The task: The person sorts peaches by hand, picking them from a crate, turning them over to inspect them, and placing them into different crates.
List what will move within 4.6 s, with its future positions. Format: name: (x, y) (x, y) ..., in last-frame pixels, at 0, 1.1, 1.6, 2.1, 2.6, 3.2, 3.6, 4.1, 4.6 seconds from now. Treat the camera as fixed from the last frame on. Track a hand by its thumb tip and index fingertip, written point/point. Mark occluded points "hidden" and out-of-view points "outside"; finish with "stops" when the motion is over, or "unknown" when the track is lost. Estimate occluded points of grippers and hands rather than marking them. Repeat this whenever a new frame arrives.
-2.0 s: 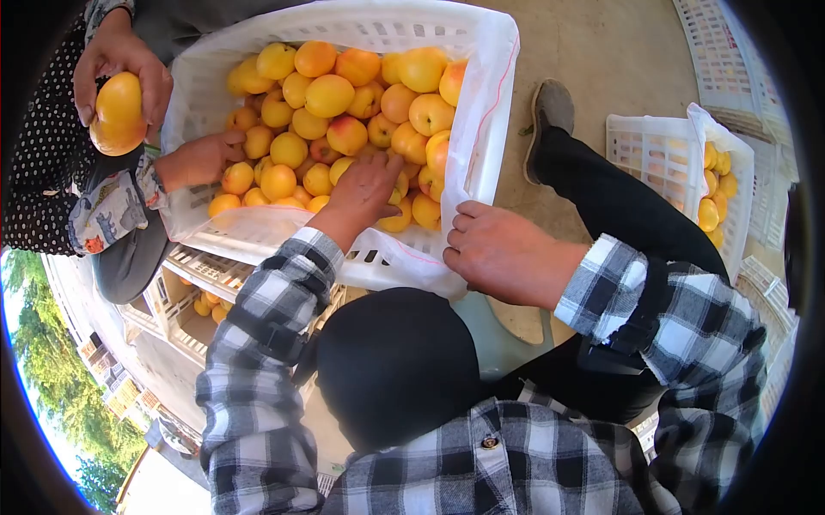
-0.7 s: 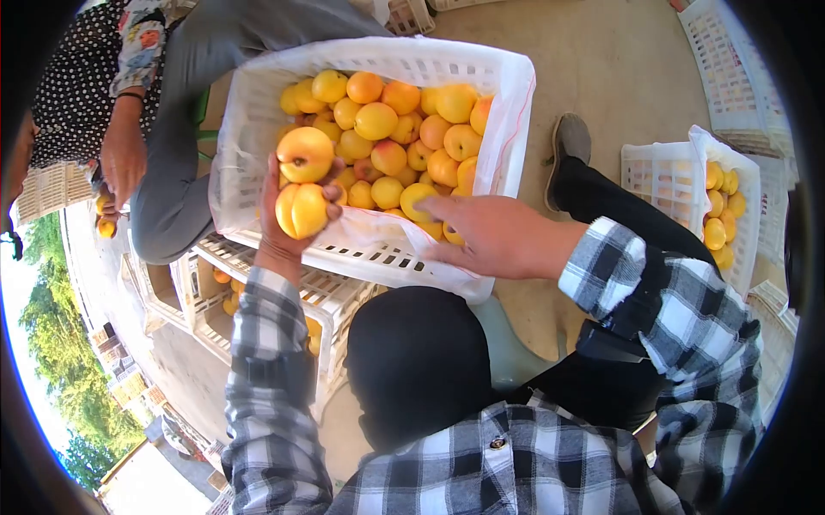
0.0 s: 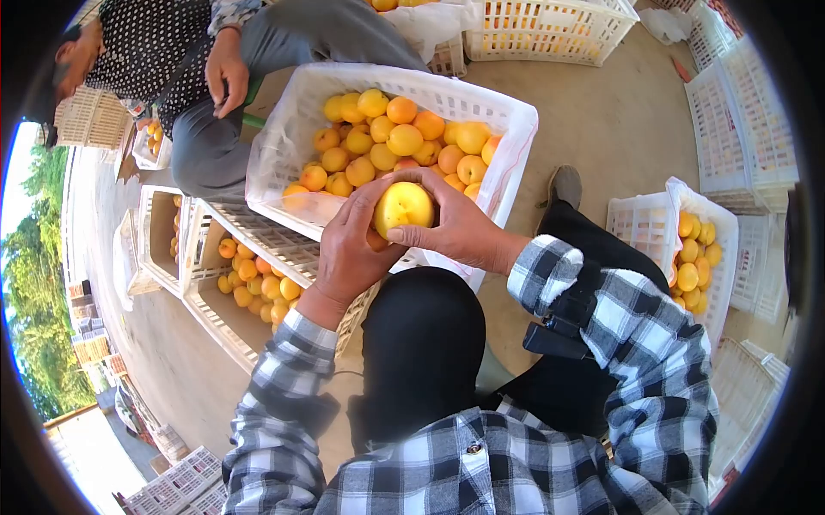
yellow creased peach: (404, 210) (394, 240) (393, 234) (435, 195) (445, 182) (426, 204) (436, 228) (479, 235) (689, 338)
yellow-orange peach: (378, 237) (275, 334) (284, 319) hidden hidden hidden hidden hidden hidden
yellow-orange peach: hidden hidden hidden (329, 160) (362, 188) (338, 202) (354, 211) (386, 185) (431, 212)
left hand: (411, 231)/(394, 178) (267, 325)/(272, 323) (269, 307)/(261, 298) (362, 180)/(352, 156) (362, 187)/(363, 179) (300, 204)/(343, 185) (307, 191)/(363, 185) (347, 151)/(395, 154) (420, 197)/(458, 183)
right hand: (394, 239)/(394, 183) (381, 221)/(391, 224) (379, 217)/(390, 216) (422, 174)/(433, 183) (434, 154)/(437, 168) (418, 176)/(421, 193) (435, 163)/(416, 204) (491, 168)/(456, 183) (702, 333)/(697, 321)

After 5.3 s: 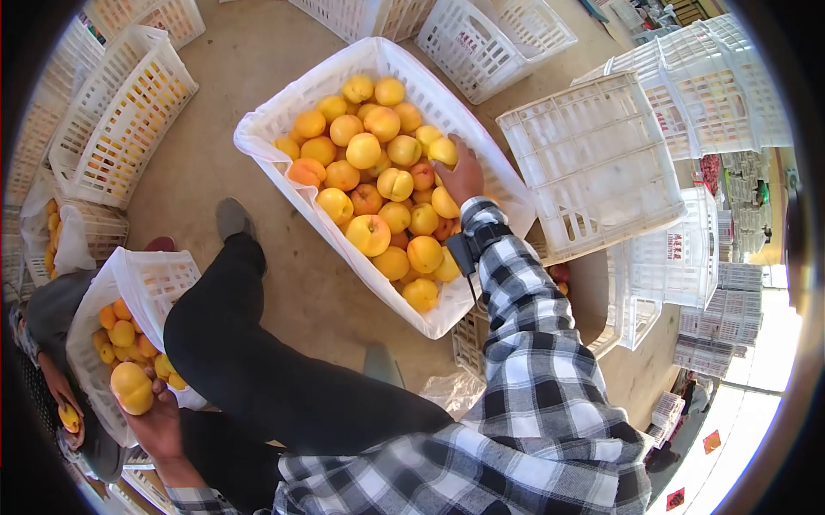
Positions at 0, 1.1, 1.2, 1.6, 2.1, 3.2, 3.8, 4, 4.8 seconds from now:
yellow-orange peach: (132, 388) (129, 390) (129, 390) (129, 388) (139, 374) (129, 392) (457, 247) (449, 239) hidden
left hand: (118, 386)/(129, 359) (118, 388)/(128, 360) (119, 390)/(129, 362) (119, 387)/(130, 360) (127, 371)/(143, 350) (118, 389)/(130, 360) (127, 409)/(138, 363) (117, 427)/(120, 400) (128, 389)/(128, 382)
right hand: (435, 161)/(453, 136) (445, 220)/(455, 184) (449, 226)/(453, 189) (428, 221)/(417, 208) (431, 235)/(414, 214) (449, 227)/(467, 196) (446, 259)/(463, 226) (443, 251)/(449, 220) (342, 190)/(346, 149)

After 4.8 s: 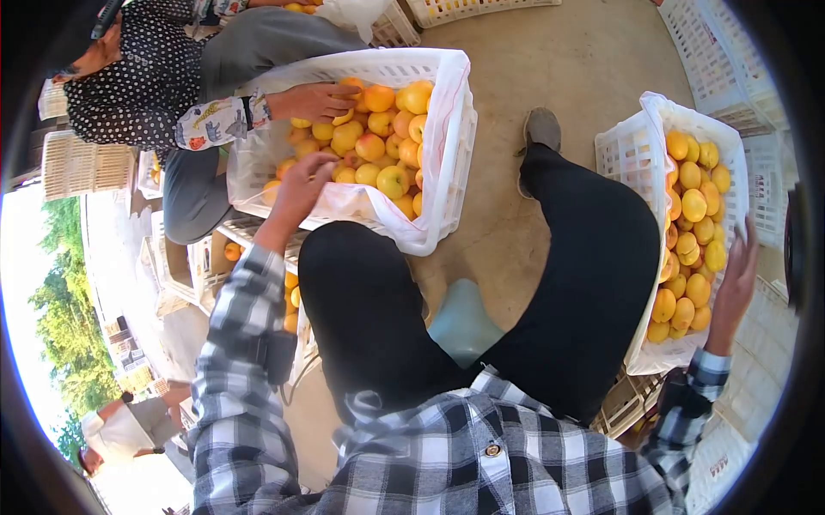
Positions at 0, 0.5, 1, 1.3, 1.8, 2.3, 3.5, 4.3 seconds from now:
yellow creased peach: (392, 182) (396, 182) (336, 147) (374, 132) (398, 76) (391, 82) (370, 110) (342, 158)
yellow-orange peach: hidden hidden hidden hidden (413, 151) (420, 156) (345, 132) (346, 115)
left hand: (328, 164)/(331, 158) (394, 203)/(394, 169) (318, 140)/(368, 146) (339, 126)/(383, 143) (415, 170)/(404, 142) (432, 169)/(416, 150) (321, 121)/(358, 127) (317, 108)/(365, 112)
right hand: (734, 242)/(744, 219) (393, 190)/(396, 169) (367, 187)/(387, 135) (357, 141)/(389, 121) (382, 66)/(402, 74) (374, 75)/(397, 83) (351, 118)/(387, 105) (339, 113)/(354, 94)

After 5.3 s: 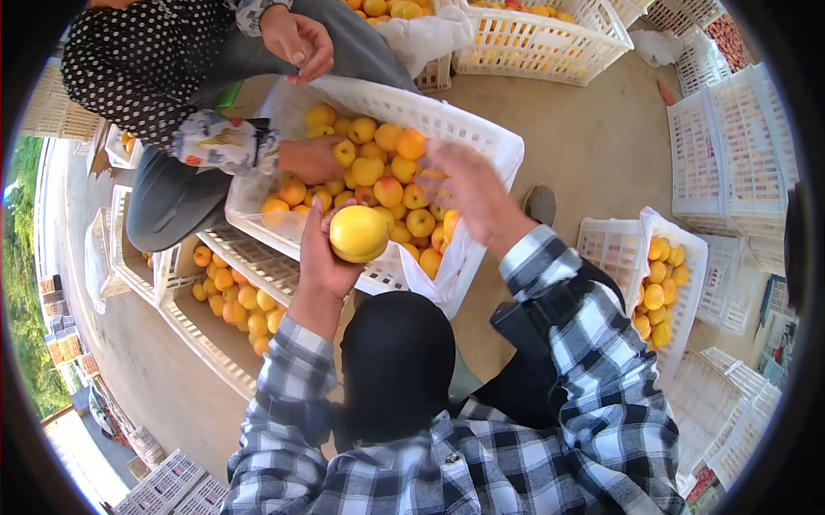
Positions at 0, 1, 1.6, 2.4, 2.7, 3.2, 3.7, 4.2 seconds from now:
yellow creased peach: (358, 233) (250, 293) (265, 317) hidden hidden hidden hidden hidden
red-blushed peach: (388, 191) (388, 191) (388, 191) (384, 194) (383, 195) (425, 221) (417, 213) (411, 218)
orange peach: (410, 143) (410, 143) (410, 143) (410, 143) (410, 143) (410, 143) (404, 144) (378, 168)
left hand: (314, 200)/(350, 201) (221, 299)/(237, 282) (260, 314)/(246, 310) (379, 210)/(379, 181) (389, 202)/(385, 184) (400, 149)/(383, 138) (413, 153)/(392, 134) (347, 154)/(396, 163)
right hand: (448, 131)/(431, 141) (407, 183)/(393, 204) (396, 207)/(394, 217) (438, 158)/(426, 167) (441, 163)/(430, 172) (424, 182)/(432, 189) (410, 208)/(437, 165) (402, 220)/(427, 172)

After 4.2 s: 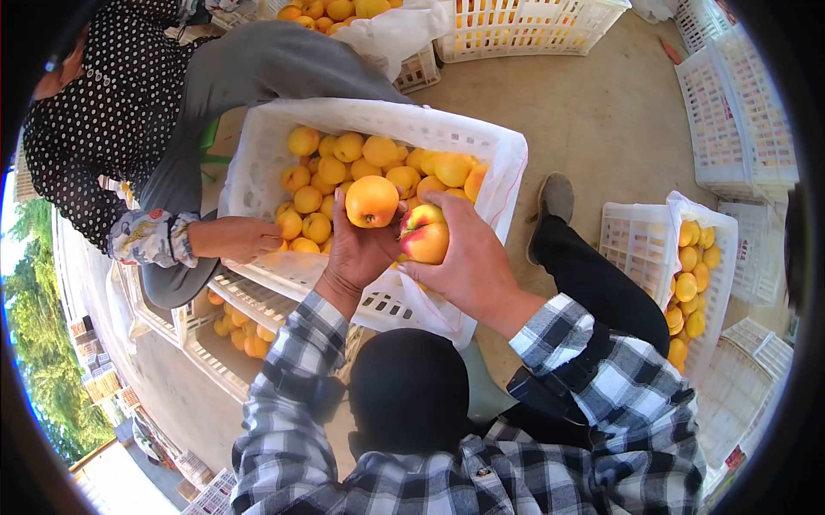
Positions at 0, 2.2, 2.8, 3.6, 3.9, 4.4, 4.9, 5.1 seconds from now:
red-blushed peach: (424, 234) (254, 345) hidden hidden hidden hidden hidden hidden
yellow peach: hidden hidden (352, 196) (420, 223) (441, 265) (450, 248) (354, 259) (307, 327)
large yellow peach: (452, 169) (452, 169) (452, 169) (452, 169) (459, 168) (432, 175) (346, 217) (283, 286)
left hand: (335, 187)/(394, 188) (210, 348)/(212, 341) (359, 203)/(354, 189) (405, 226)/(402, 181) (441, 192)/(452, 152) (436, 190)/(432, 162) (322, 221)/(367, 212) (258, 294)/(298, 271)
right hand: (409, 264)/(431, 200) (405, 249)/(393, 234) (439, 234)/(439, 221) (460, 202)/(447, 219) (435, 230)/(428, 244) (444, 226)/(444, 227) (411, 253)/(413, 236) (409, 259)/(405, 254)

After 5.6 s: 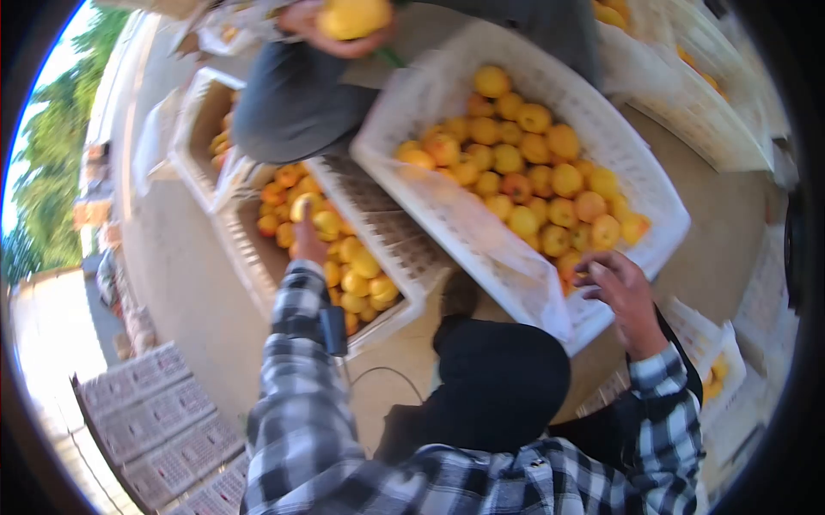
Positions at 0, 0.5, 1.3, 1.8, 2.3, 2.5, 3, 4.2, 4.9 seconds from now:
greenish-yellow peach: (523, 221) (523, 221) (524, 218) (625, 285) (626, 285) (623, 290) (611, 312) (634, 491) (637, 461)
orange-red peach: hidden hidden hidden (512, 194) (496, 207) (498, 207) (597, 235) (654, 476) (620, 489)
left hand: (322, 226)/(304, 201) (397, 211)/(393, 189) (519, 235)/(512, 199) (529, 212)/(513, 190) (497, 221)/(485, 191) (500, 224)/(489, 192) (586, 266)/(604, 208) (657, 478)/(645, 468) (645, 454)/(638, 448)
right hand: (597, 265)/(585, 264) (656, 232)/(640, 230) (635, 253)/(623, 249) (635, 253)/(610, 262) (636, 251)/(609, 257) (633, 253)/(606, 261) (622, 253)/(593, 260) (647, 481)/(661, 465) (607, 485)/(636, 484)

